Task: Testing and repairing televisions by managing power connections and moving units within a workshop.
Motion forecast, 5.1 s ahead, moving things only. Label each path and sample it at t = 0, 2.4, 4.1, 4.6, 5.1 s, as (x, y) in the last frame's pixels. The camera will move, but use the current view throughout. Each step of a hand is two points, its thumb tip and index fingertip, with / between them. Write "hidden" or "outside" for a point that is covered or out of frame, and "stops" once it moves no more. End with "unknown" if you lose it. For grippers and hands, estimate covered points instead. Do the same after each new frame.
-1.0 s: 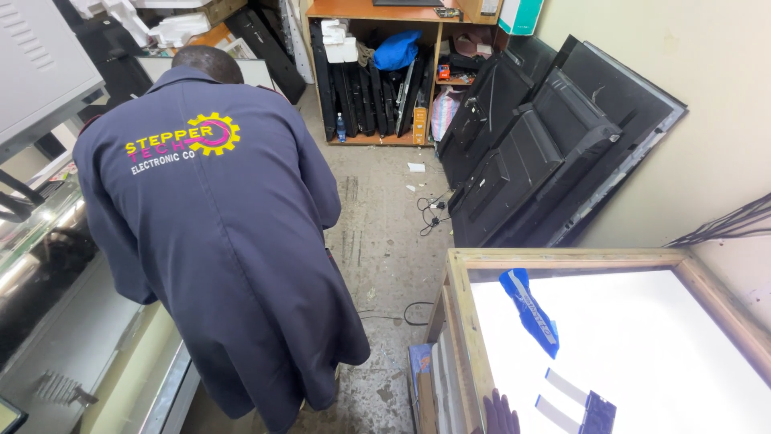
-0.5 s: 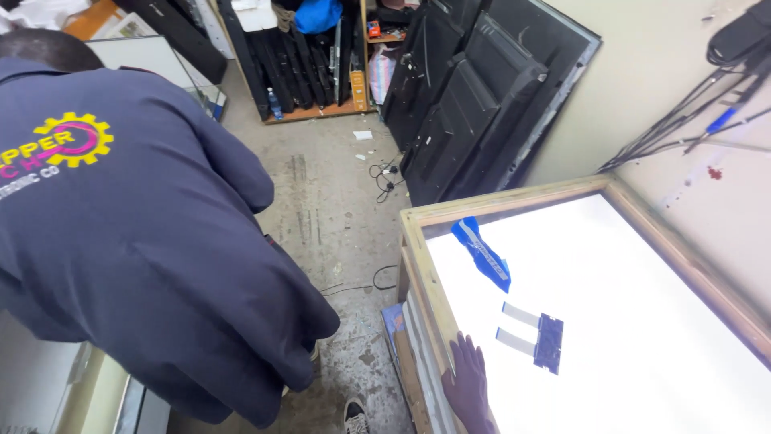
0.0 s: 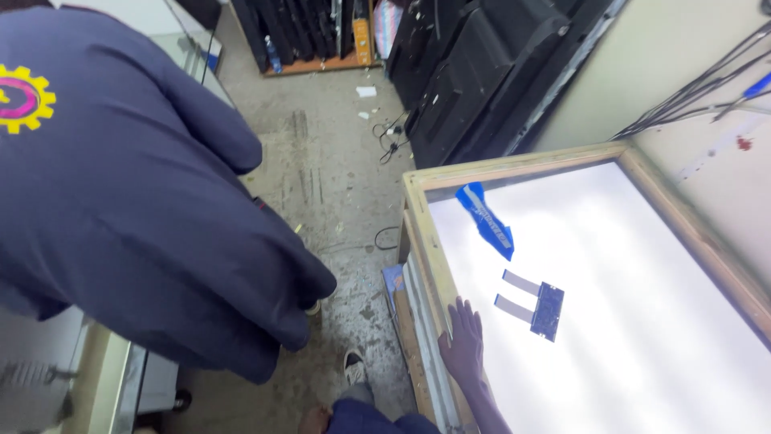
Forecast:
right hand: (447, 332)/(450, 306) (62, 243)/(97, 262) unknown

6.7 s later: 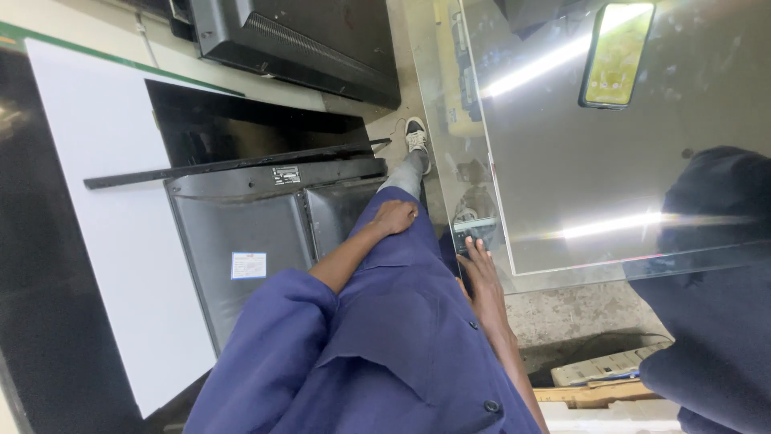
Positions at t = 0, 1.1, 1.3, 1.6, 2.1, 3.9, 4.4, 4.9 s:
left hand: (416, 212)/(415, 213) outside outside outside outside outside unknown

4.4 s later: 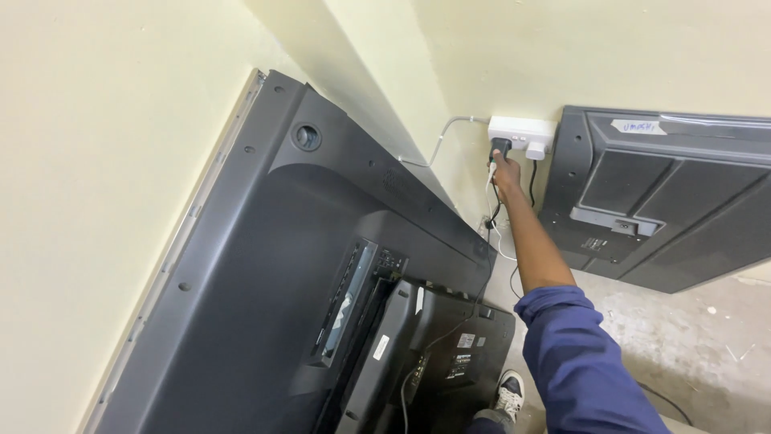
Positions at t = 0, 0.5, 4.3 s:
black plug charger with cables: (499, 148) (484, 201) outside
right hand: (493, 150)/(494, 158) (482, 197)/(482, 199) outside

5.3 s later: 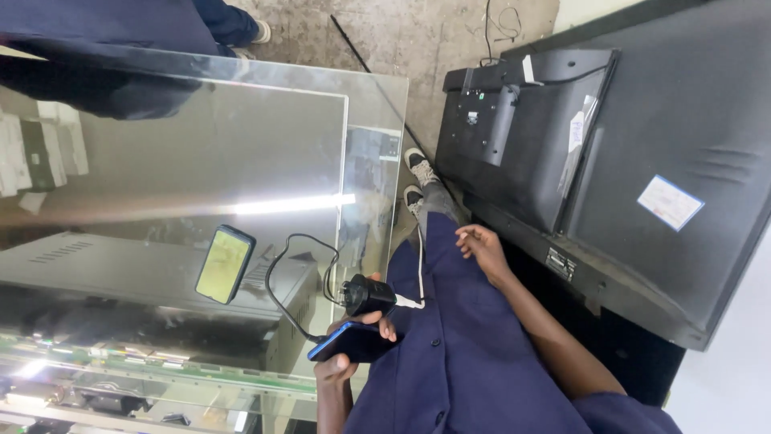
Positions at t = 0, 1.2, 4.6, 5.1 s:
blue-edged smartphone: (352, 341) (336, 354) (308, 251) (310, 171)
black plug charger with cables: (369, 295) (354, 312) (326, 192) (338, 114)
left hand: (343, 356)/(378, 313) (328, 365)/(363, 326) (293, 268)/(341, 215) (293, 185)/(354, 143)
right hand: (461, 232)/(455, 232) (474, 254)/(469, 253) unknown

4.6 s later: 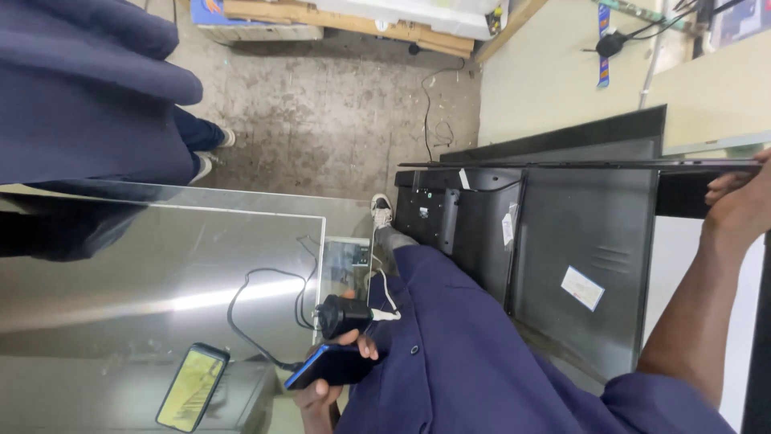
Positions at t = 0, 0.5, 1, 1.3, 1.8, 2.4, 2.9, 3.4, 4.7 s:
blue-edged smartphone: (331, 366) (336, 304) (335, 302) (331, 309) (331, 306) (335, 291) (342, 316) (341, 317) outside
black plug charger with cables: (343, 316) (353, 259) (349, 256) (344, 262) (344, 261) (348, 247) (353, 267) (341, 261) outside
long thin black plastic strip: hidden hidden (610, 132) (608, 122) (605, 129) (610, 132) (568, 140) (568, 140) hidden
left hand: (322, 383)/(355, 332) (326, 317)/(364, 278) (327, 312)/(360, 274) (321, 321)/(355, 279) (320, 313)/(355, 278) (324, 297)/(360, 265) (333, 331)/(366, 284) (338, 335)/(369, 282) outside

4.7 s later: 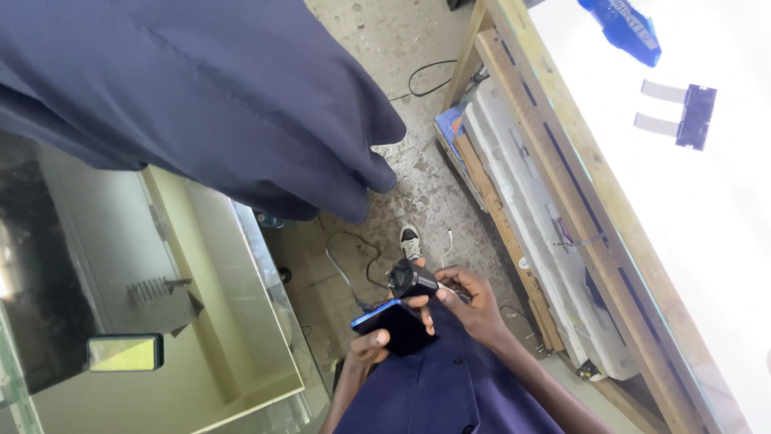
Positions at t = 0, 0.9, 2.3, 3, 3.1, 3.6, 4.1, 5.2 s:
blue-edged smartphone: (394, 328) outside outside outside outside outside outside hidden
black plug charger with cables: (412, 280) outside outside outside outside outside outside outside
left hand: (385, 336)/(424, 299) (454, 5)/outside outside outside outside outside outside (588, 21)/(607, 14)
right hand: (438, 290)/(433, 282) (527, 7)/(506, 5) outside outside outside outside outside outside

